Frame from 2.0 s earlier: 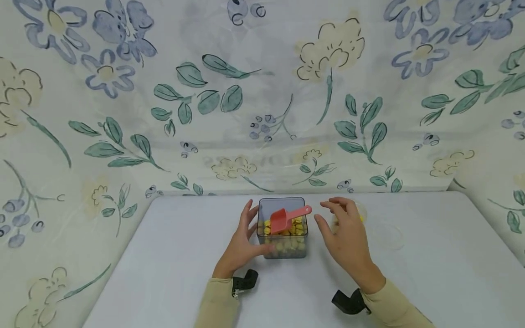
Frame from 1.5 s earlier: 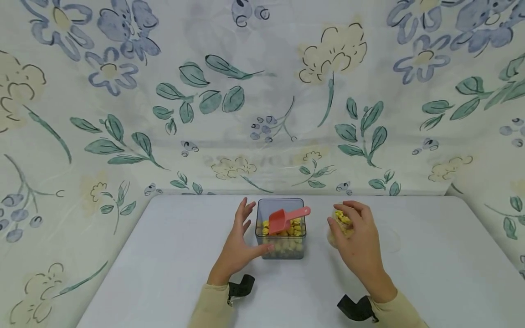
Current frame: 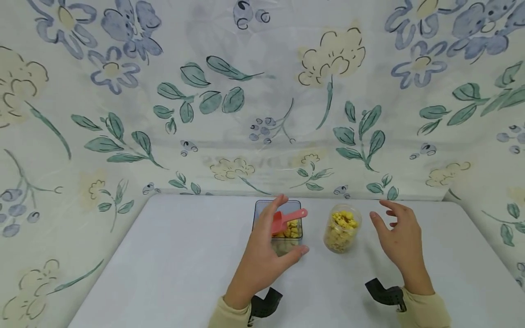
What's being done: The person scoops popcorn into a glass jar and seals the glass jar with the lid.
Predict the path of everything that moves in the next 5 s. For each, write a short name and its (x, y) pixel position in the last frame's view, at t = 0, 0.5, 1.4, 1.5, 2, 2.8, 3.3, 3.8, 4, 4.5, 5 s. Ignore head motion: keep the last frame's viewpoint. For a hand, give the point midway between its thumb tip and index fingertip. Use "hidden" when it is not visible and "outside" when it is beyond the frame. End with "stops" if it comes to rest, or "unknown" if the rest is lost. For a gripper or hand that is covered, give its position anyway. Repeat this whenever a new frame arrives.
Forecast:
clear round jar lid: (379, 238) (379, 238) (379, 238) (379, 238) (379, 238) (375, 237) (376, 228) (375, 214) (379, 209) (381, 204) (376, 202)
left hand: (281, 219) (305, 221) (318, 222) (318, 223) (322, 223) (326, 224) stops
right hand: (361, 206) (364, 208) (355, 224) (354, 226) unknown

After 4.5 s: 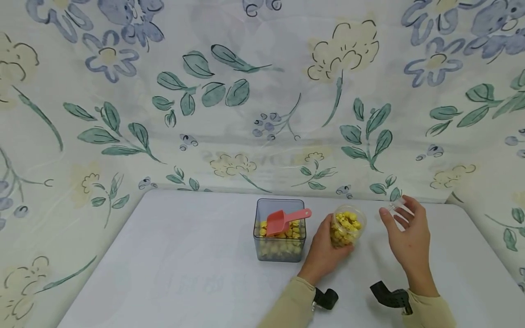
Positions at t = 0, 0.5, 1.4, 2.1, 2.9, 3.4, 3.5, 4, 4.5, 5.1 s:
clear round jar lid: (393, 206) (392, 206) (359, 212) (352, 216) stops
right hand: (378, 203) (373, 202) (343, 214) (338, 221) (336, 219) (336, 213) stops

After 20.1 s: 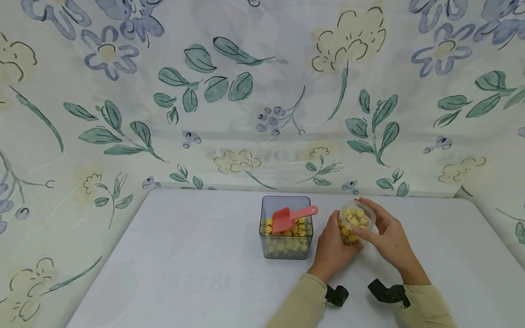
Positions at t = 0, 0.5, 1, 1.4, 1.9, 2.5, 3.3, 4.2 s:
left hand: (337, 225) (337, 225) (338, 224) (337, 224) (338, 225) (337, 224) (338, 224) (337, 240)
right hand: (341, 212) (341, 212) (343, 212) (344, 208) (340, 211) (341, 210) (340, 209) (353, 203)

